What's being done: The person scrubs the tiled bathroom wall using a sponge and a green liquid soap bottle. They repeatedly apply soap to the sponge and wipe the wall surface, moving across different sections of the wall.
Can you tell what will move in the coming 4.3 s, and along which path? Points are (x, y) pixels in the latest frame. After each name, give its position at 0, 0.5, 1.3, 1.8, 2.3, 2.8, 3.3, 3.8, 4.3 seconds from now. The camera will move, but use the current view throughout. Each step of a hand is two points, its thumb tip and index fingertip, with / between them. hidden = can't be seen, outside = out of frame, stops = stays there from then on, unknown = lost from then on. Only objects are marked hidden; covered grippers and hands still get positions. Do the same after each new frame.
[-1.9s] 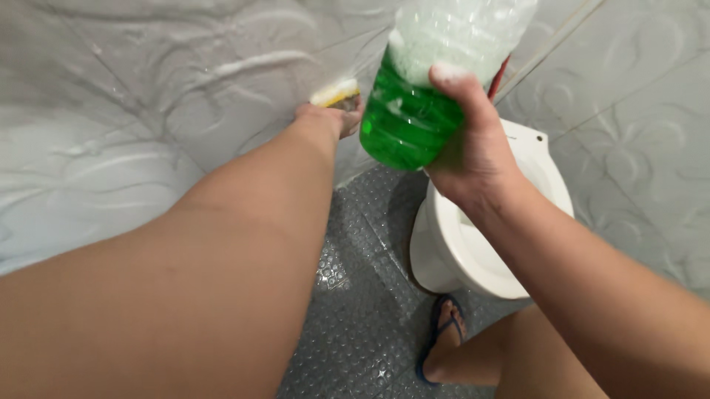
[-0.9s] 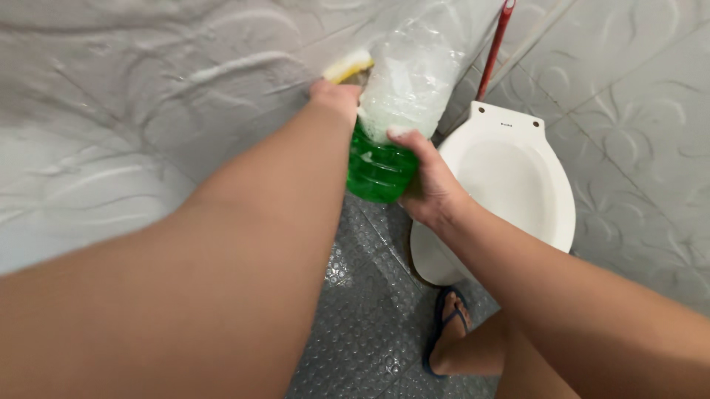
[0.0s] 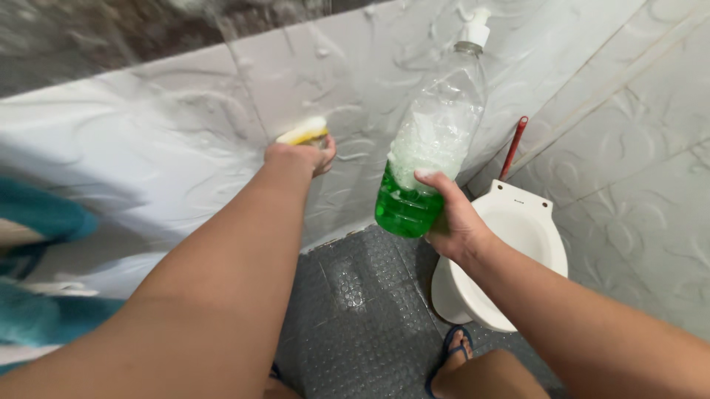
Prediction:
yellow sponge: (304, 134) (326, 85) (326, 90) (360, 65) (332, 83) (346, 45) (356, 50) (365, 64) (318, 74)
clear bottle of green liquid soap: (433, 135) (445, 132) (419, 128) (494, 89) (565, 62) (585, 64) (665, 80) outside outside
left hand: (282, 143)/(302, 138) (295, 97)/(324, 99) (283, 92)/(325, 118) (327, 80)/(359, 91) (302, 96)/(336, 115) (326, 52)/(354, 67) (327, 54)/(357, 58) (333, 76)/(345, 70) (276, 83)/(289, 70)
right hand: (422, 174)/(404, 173) (431, 180)/(413, 168) (385, 189)/(370, 171) (462, 151)/(433, 143) (531, 138)/(486, 126) (548, 152)/(488, 126) (616, 167)/(539, 134) (671, 186)/(584, 147) (648, 208)/(587, 145)

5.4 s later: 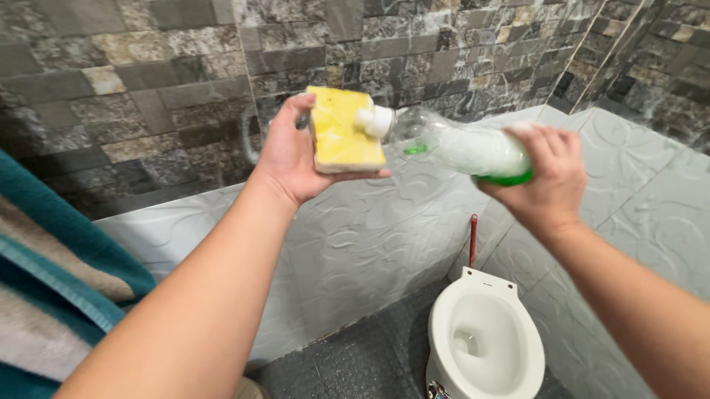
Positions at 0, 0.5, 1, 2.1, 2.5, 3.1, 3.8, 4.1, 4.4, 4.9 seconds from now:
yellow sponge: (345, 131) (325, 151) (330, 113) (288, 79) (271, 150) (351, 138) (378, 112) (359, 128) (405, 70) (415, 109)
clear bottle of green liquid soap: (460, 147) (446, 138) (434, 126) (502, 83) (521, 73) (535, 68) (565, 89) (588, 99) (609, 97) (648, 104)
left hand: (310, 96)/(361, 100) (291, 118)/(342, 124) (290, 93)/(341, 86) (306, 77)/(256, 81) (298, 157)/(253, 155) (334, 147)/(347, 138) (357, 127)/(367, 122) (337, 138)/(354, 136) (385, 87)/(402, 83) (399, 122)/(410, 120)
right hand: (480, 178)/(507, 131) (478, 161)/(487, 105) (421, 182)/(455, 153) (473, 125)/(476, 109) (499, 111)/(496, 96) (513, 107)/(508, 94) (534, 125)/(534, 112) (550, 135)/(556, 128) (569, 131)/(570, 125) (607, 136)/(596, 132)

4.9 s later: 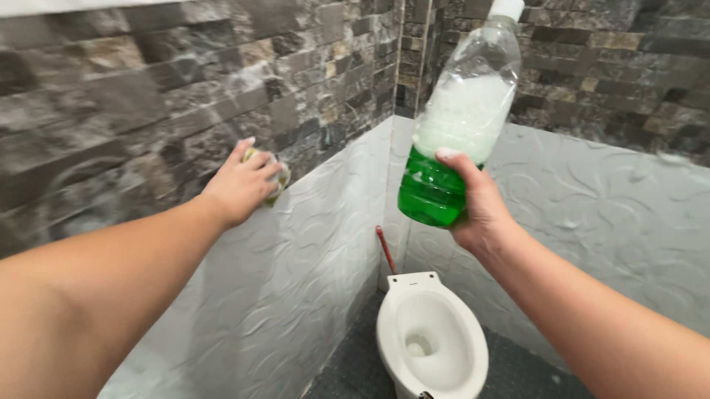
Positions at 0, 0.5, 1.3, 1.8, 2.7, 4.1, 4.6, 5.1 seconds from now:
yellow sponge: (270, 176) (322, 140) (320, 155) (318, 164) (321, 171) hidden (343, 120) (328, 131)
clear bottle of green liquid soap: (461, 119) (477, 115) (462, 125) (474, 133) (422, 195) (434, 175) (426, 165) (427, 168)
left hand: (257, 196)/(270, 190) (307, 158)/(318, 151) (322, 176)/(323, 169) (315, 194)/(319, 190) (318, 203)/(320, 200) (329, 211)/(331, 208) (348, 149)/(348, 143) (328, 211)/(329, 206)
right hand: (445, 156)/(435, 151) (456, 143)/(452, 138) (436, 151)/(446, 146) (447, 157)/(456, 153) (410, 215)/(400, 223) (420, 197)/(410, 207) (412, 186)/(405, 196) (414, 190)/(405, 199)

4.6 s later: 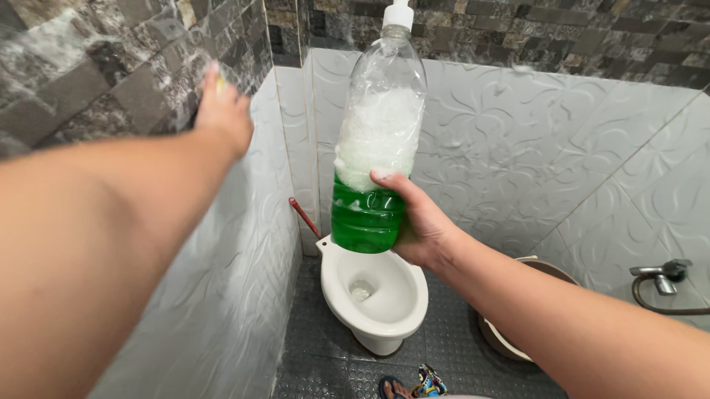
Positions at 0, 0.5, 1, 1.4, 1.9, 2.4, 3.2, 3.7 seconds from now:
yellow sponge: (223, 86) (208, 106) (192, 129) (217, 187) (218, 189) (162, 137) (161, 152) (225, 116)
clear bottle of green liquid soap: (379, 139) (382, 142) (329, 147) (317, 141) (347, 107) (373, 73) (402, 46) (425, 33)
left hand: (245, 126)/(240, 115) (247, 212)/(243, 204) (219, 171)/(211, 162) (212, 204)/(221, 195) (185, 191)/(214, 166) (128, 133)/(137, 138) (133, 162)/(164, 178) (189, 124)/(214, 132)
right hand: (380, 173)/(355, 178) (382, 177)/(357, 181) (325, 183)/(294, 186) (316, 177)/(290, 180) (352, 141)/(318, 148) (389, 104)/(345, 112) (417, 71)/(369, 84) (435, 59)/(396, 67)

